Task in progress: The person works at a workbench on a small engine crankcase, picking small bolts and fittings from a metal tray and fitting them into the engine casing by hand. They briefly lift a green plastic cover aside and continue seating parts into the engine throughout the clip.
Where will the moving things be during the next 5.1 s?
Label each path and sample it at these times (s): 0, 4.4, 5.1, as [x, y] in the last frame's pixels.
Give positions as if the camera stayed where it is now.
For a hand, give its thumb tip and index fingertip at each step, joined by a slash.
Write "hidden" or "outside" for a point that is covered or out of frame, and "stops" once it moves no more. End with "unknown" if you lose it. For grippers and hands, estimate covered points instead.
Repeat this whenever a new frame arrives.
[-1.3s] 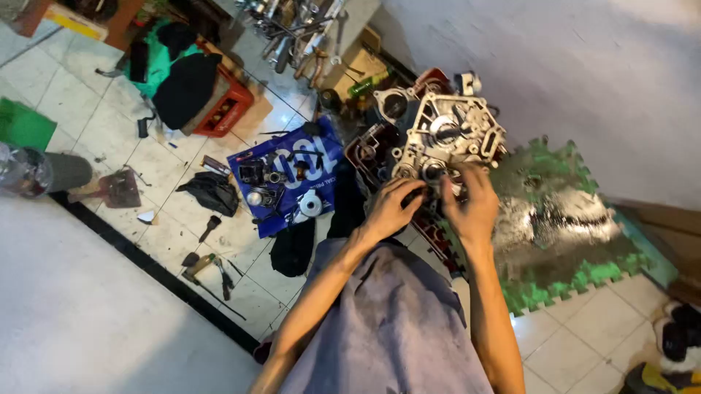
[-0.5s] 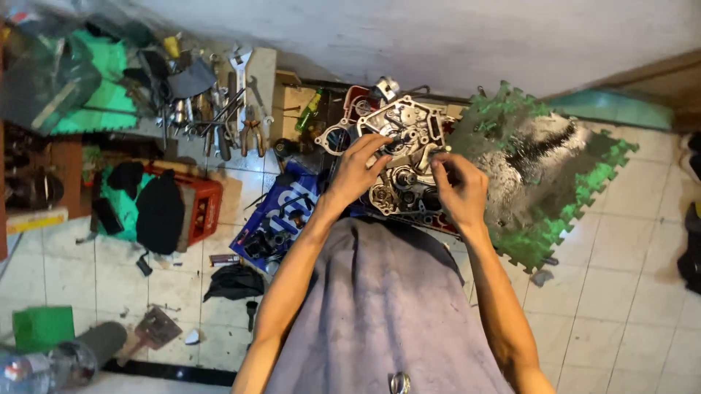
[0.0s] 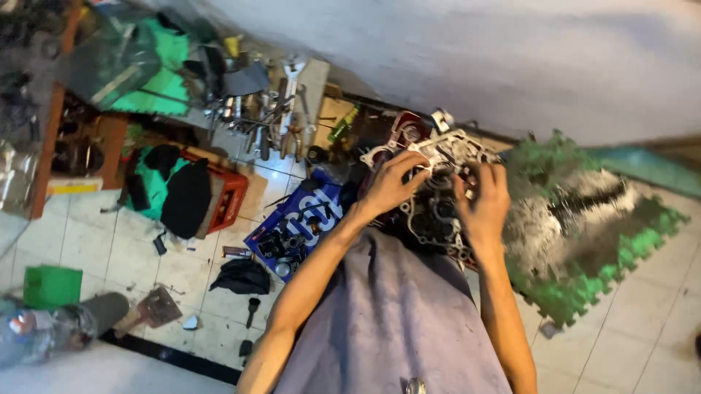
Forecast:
round translucent parts tray with wrenches: [113, 60] [211, 106] [576, 196]
left hand: [424, 170]/[424, 160] [209, 165]/[211, 162] [464, 243]/[446, 191]

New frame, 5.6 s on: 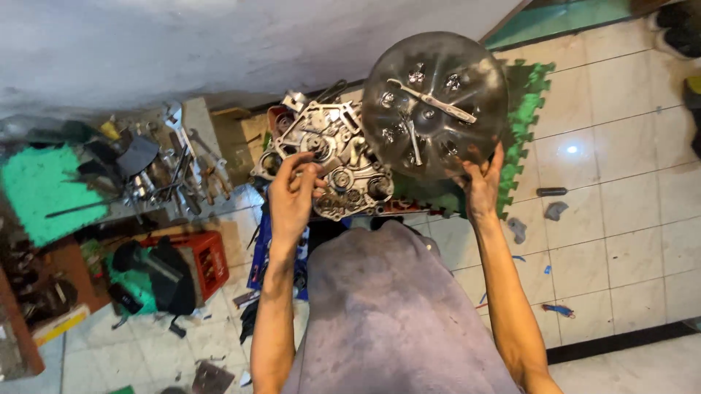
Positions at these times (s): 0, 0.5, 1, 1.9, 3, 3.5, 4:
left hand: [316, 171]/[314, 157] [300, 167]/[296, 157] [327, 159]/[323, 135] [319, 162]/[319, 144] [326, 164]/[316, 141] [320, 160]/[324, 141] [322, 163]/[322, 146]
right hand: [467, 166]/[496, 139] [469, 152]/[503, 136] [332, 155]/[339, 131] [339, 169]/[316, 140] [332, 158]/[334, 139] [338, 154]/[335, 145] [331, 162]/[331, 142]

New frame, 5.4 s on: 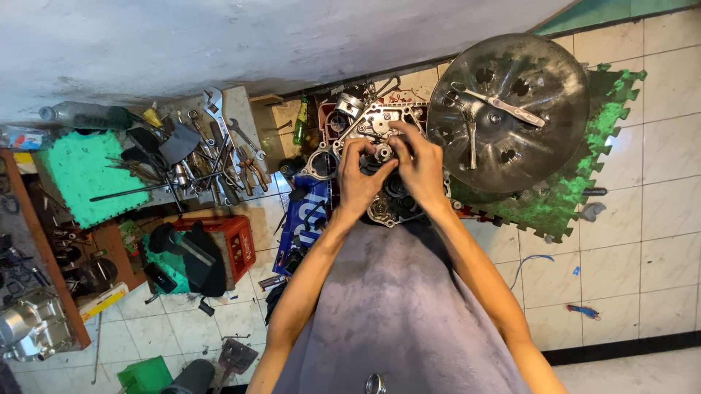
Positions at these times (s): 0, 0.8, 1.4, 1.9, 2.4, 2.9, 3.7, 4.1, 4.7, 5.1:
left hand: [395, 164]/[376, 148] [379, 163]/[382, 138] [376, 167]/[377, 138] [385, 165]/[375, 142] [382, 165]/[373, 140] [382, 165]/[375, 144] [371, 171]/[373, 165] [374, 168]/[377, 158] [368, 148]/[373, 137] [374, 175]/[376, 160]
right hand: [397, 144]/[388, 129] [379, 165]/[400, 125] [383, 164]/[399, 117] [391, 166]/[392, 130] [389, 169]/[384, 125] [381, 168]/[386, 122] [406, 158]/[407, 129] [405, 164]/[402, 123] [407, 158]/[403, 127] [407, 162]/[399, 129]

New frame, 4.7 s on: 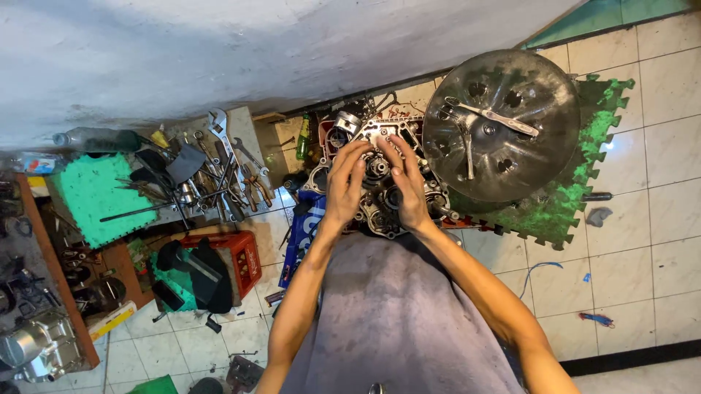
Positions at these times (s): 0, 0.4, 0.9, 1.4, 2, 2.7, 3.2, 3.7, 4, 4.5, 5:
left hand: [359, 161]/[364, 150] [366, 186]/[368, 172] [375, 179]/[373, 153] [363, 184]/[367, 171] [375, 199]/[376, 182] [374, 189]/[369, 157] [379, 181]/[382, 153] [355, 178]/[356, 164] [367, 154]/[378, 141] [374, 197]/[367, 164] [356, 159]/[360, 138]
right hand: [395, 170]/[391, 140] [395, 173]/[388, 142] [395, 186]/[386, 155] [400, 171]/[389, 145] [396, 142]/[366, 124] [394, 161]/[377, 133] [390, 175]/[392, 158] [372, 179]/[376, 150] [384, 180]/[383, 156] [383, 170]/[375, 144] [398, 154]/[375, 130]

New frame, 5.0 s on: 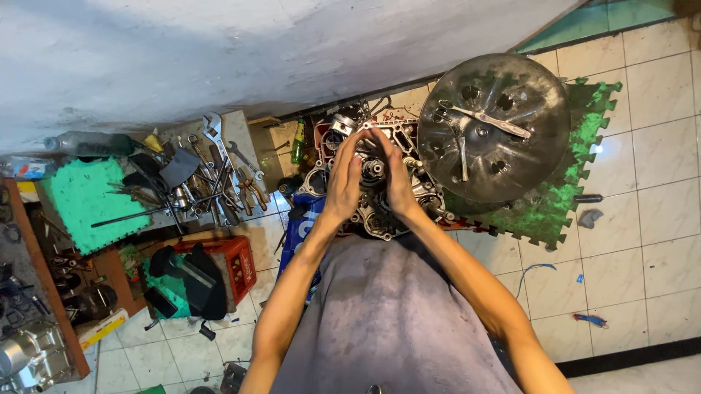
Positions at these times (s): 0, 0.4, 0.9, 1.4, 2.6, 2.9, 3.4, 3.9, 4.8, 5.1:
small metal ring fitting: hidden hidden hidden [380, 167] [369, 172] [374, 170] [391, 176] [387, 178] [408, 185] [438, 167]
left hand: [356, 157]/[360, 136] [368, 176]/[374, 142] [375, 184]/[368, 163] [381, 176]/[372, 155] [362, 165]/[374, 157] [364, 165]/[378, 157] [387, 179]/[395, 166] [386, 180]/[394, 169] [403, 187]/[403, 185] [386, 181]/[387, 179]
right hand: [398, 152]/[375, 129] [400, 172]/[385, 141] [403, 138]/[368, 123] [388, 187]/[390, 161] [472, 138]/[464, 128] [479, 131]/[479, 122] [402, 182]/[402, 168] [476, 139]/[477, 131] [426, 184]/[423, 175] [451, 171]/[447, 159]

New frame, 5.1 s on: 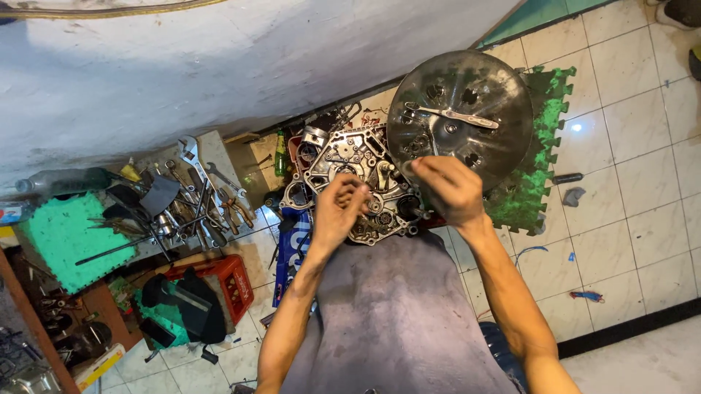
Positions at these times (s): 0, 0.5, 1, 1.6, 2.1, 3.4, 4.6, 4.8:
left hand: [362, 187]/[363, 185] [354, 190]/[347, 167] [364, 199]/[372, 188] [372, 216]/[374, 197] [370, 216]/[370, 196] [370, 214]/[371, 195] [367, 218]/[372, 197] [367, 225]/[370, 204]
right hand: [422, 170]/[416, 159] [441, 140]/[443, 124] [434, 177]/[427, 168] [406, 219]/[411, 201] [368, 216]/[375, 199] [374, 221]/[377, 198] [372, 231]/[378, 198] [374, 227]/[375, 193]

